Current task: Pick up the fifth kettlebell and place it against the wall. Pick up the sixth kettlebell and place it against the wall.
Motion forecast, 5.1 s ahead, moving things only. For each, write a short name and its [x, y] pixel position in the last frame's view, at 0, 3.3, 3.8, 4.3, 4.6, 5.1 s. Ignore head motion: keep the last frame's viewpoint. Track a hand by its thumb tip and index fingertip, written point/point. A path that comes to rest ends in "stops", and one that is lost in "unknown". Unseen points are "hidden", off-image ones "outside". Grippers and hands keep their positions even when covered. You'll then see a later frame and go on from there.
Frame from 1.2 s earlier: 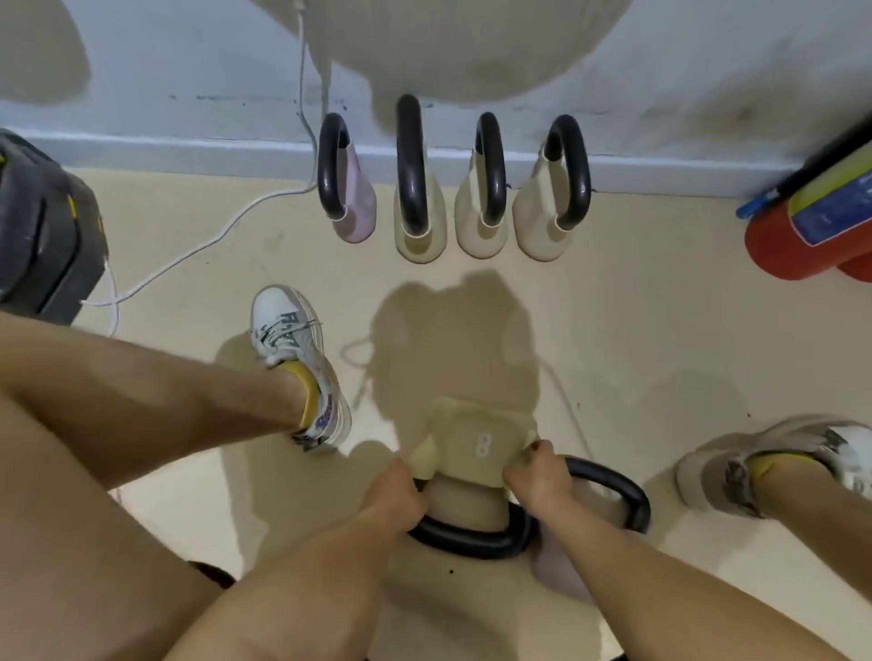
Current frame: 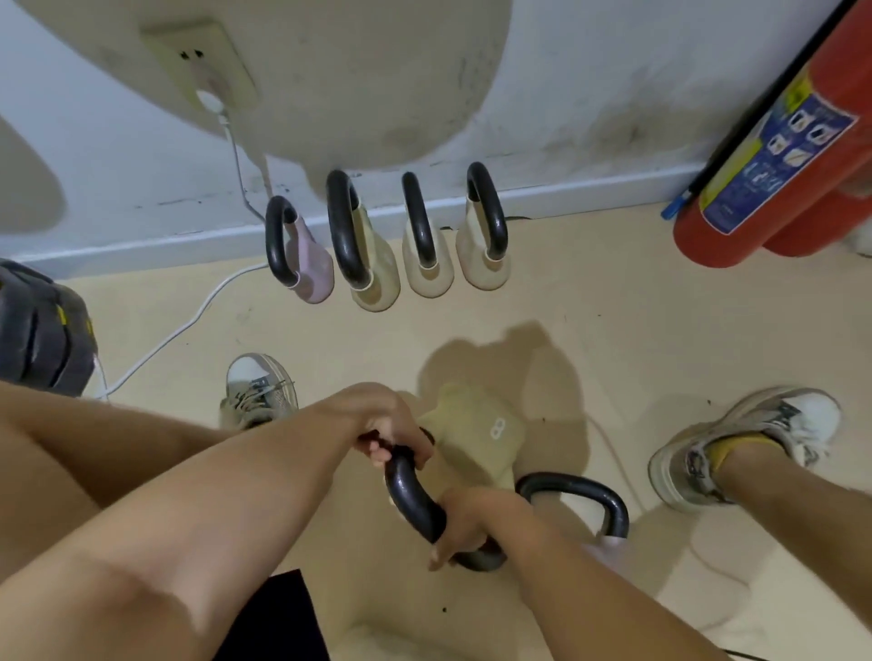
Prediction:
pale yellow kettlebell marked 8: [461, 463] [560, 212] [560, 209] [570, 208] [569, 217] [569, 217]
pink kettlebell marked 4: [579, 532] [579, 532] [579, 532] [579, 532] [579, 532] [565, 561]
left hand: [414, 463]/[396, 462] [602, 167]/[578, 188] [602, 162]/[573, 182] [563, 233]/[579, 231] [573, 299]/[583, 308] [543, 484]/[525, 478]

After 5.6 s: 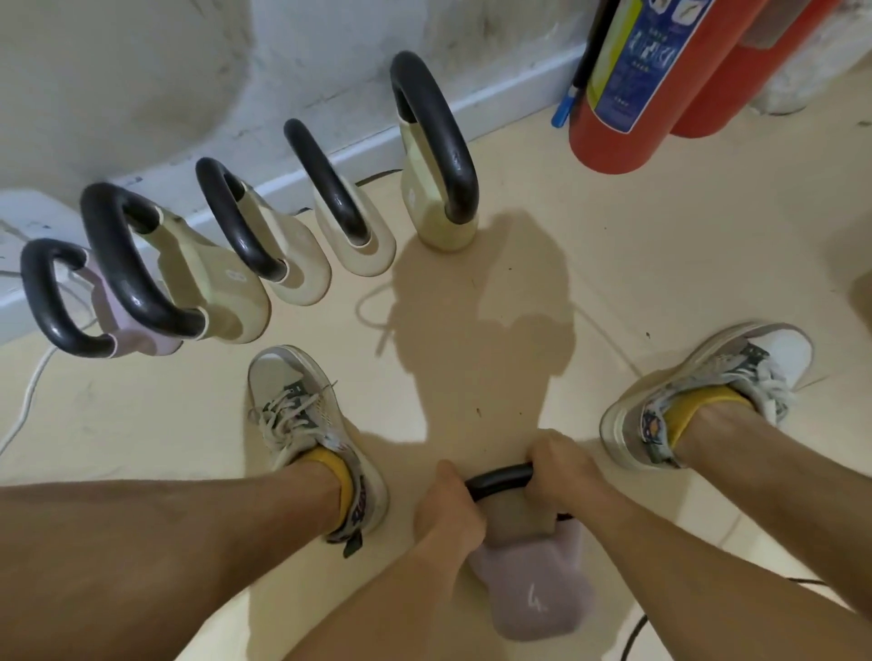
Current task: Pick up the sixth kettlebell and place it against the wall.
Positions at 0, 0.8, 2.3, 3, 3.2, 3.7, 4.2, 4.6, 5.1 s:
pink kettlebell marked 4: [527, 559] [481, 398] [495, 398] [555, 187] [570, 82] [536, 80] [554, 82] [536, 74] [533, 60]
left hand: [466, 503]/[462, 488] [446, 356]/[460, 342] [506, 358]/[499, 365] [566, 199]/[558, 206] [583, 117]/[577, 120] [541, 112]/[539, 95] [558, 91]/[552, 96] [540, 87]/[536, 86] [500, 116]/[511, 99]
right hand: [540, 476]/[535, 475] [496, 383]/[483, 388] [477, 412]/[478, 417] [532, 223]/[521, 231] [548, 151]/[543, 152] [529, 131]/[537, 126] [550, 119]/[555, 116] [529, 111]/[533, 102] [523, 119]/[538, 115]

